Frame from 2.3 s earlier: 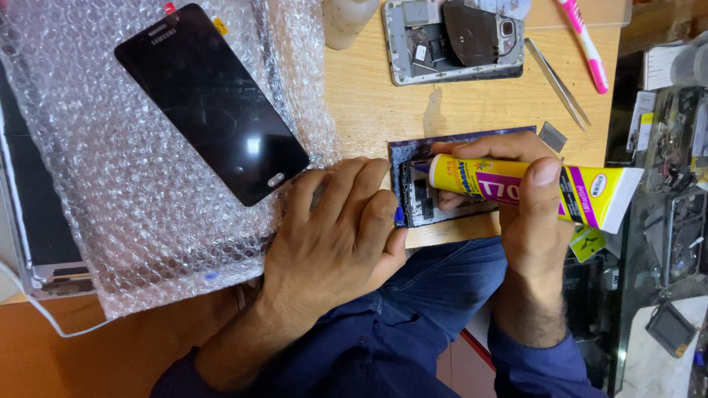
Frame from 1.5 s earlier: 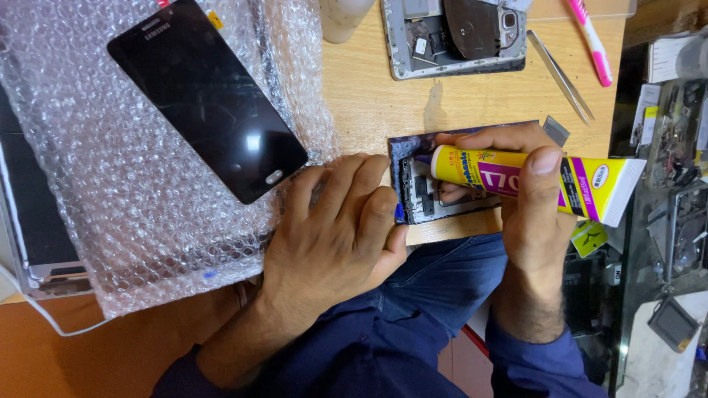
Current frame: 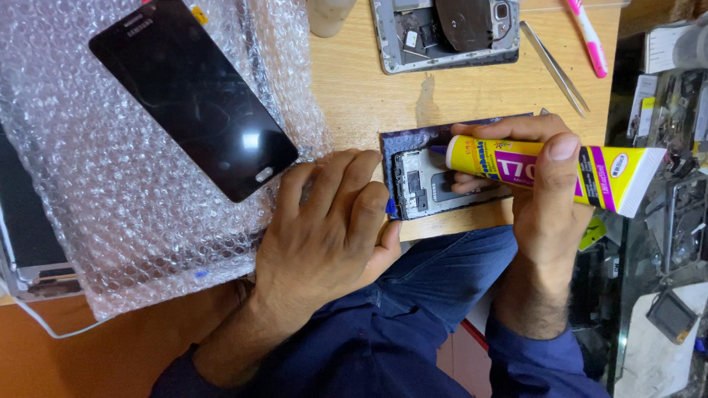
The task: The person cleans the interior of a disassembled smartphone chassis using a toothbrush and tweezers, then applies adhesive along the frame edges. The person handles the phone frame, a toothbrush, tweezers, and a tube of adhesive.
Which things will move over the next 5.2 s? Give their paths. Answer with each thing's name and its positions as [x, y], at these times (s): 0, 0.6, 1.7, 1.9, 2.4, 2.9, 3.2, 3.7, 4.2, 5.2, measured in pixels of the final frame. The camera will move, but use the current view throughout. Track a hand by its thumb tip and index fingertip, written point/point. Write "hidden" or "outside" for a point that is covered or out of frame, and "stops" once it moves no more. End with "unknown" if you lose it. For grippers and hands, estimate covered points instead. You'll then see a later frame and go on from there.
yellow T7000 adhesive tube: [548, 169] [556, 167] [573, 165] [576, 164] [589, 164] [598, 164] [607, 165] [618, 165] [623, 166] [627, 166]
right hand: [570, 142]/[494, 140] [582, 140]/[503, 138] [603, 134]/[523, 135] [606, 136]/[527, 136] [618, 137]/[538, 135] [626, 145]/[549, 136] [638, 146]/[558, 137] [649, 151]/[571, 136] [653, 156]/[578, 137] [664, 162]/[589, 145]

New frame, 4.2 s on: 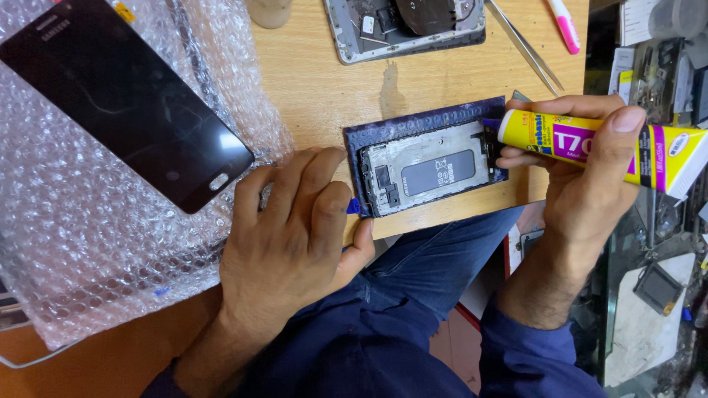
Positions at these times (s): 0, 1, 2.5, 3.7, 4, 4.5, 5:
yellow T7000 adhesive tube: [601, 146] [606, 146] [592, 172] [596, 181] [597, 185] stops
right hand: [630, 134]/[554, 119] [642, 140]/[567, 126] [640, 166]/[553, 152] [643, 173]/[560, 164] [642, 177]/[561, 169] [639, 181]/[554, 175] [641, 183]/[557, 176]

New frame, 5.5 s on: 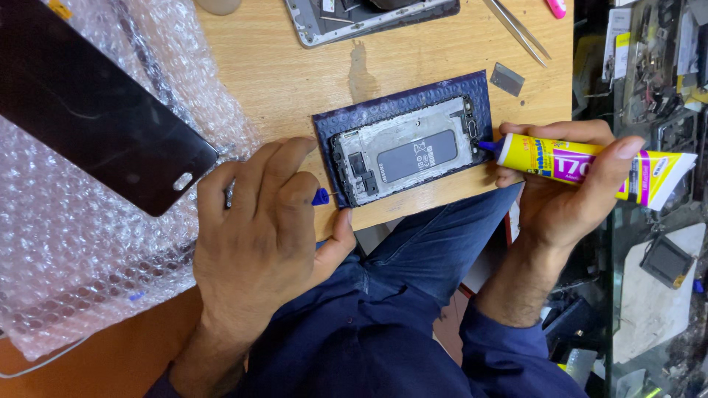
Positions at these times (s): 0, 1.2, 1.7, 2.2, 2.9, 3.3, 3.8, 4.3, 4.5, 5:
yellow T7000 adhesive tube: [589, 166] [589, 178] [622, 210] [522, 274] [536, 330] [537, 329] [535, 324] [532, 331] [535, 325] [525, 322]
small blue cap with pin: [320, 197] [321, 198] [314, 218] hidden outside outside outside outside outside outside
left hand: [343, 205]/[307, 183] [342, 205]/[307, 181] [344, 212]/[305, 186] [129, 291]/[154, 214] [481, 378]/[489, 363] [487, 372]/[499, 356] [484, 362]/[499, 356] [479, 380]/[468, 349] [480, 375]/[465, 361] [425, 368]/[438, 370]
right hand: [636, 157]/[546, 152] [639, 167]/[546, 167] [692, 201]/[601, 198] [529, 274]/[514, 246] [531, 339]/[506, 287] [533, 341]/[505, 293] [531, 335]/[505, 286] [489, 343]/[485, 286] [496, 340]/[491, 279] [500, 330]/[478, 273]

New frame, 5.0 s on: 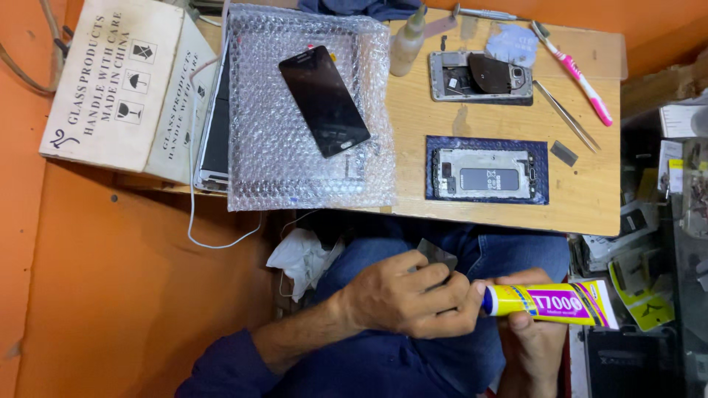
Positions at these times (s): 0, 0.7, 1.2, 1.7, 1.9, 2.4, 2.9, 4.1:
yellow T7000 adhesive tube: [550, 302] [600, 40] [625, 52] [625, 52] [625, 52] hidden hidden hidden
small blue cap with pin: [483, 300] [602, 213] outside outside outside hidden hidden hidden
black Samsung screen with green back: [324, 101] [325, 78] [284, 33] [527, 290] [567, 308] [590, 308] [643, 306] [670, 302]
left hand: [461, 292]/[471, 289] [364, 124]/[350, 109] [269, 20]/outside [474, 244]/[483, 214] [500, 264]/[519, 247] [511, 285]/[529, 268] [556, 319]/[568, 297] [595, 329]/[600, 314]
right hand: [530, 315]/[516, 283] [610, 37]/[634, 46] [582, 255]/[570, 255] [509, 345]/[557, 254] [573, 371]/[591, 263] [623, 380]/[608, 263] outside/[640, 255] [673, 346]/[650, 273]

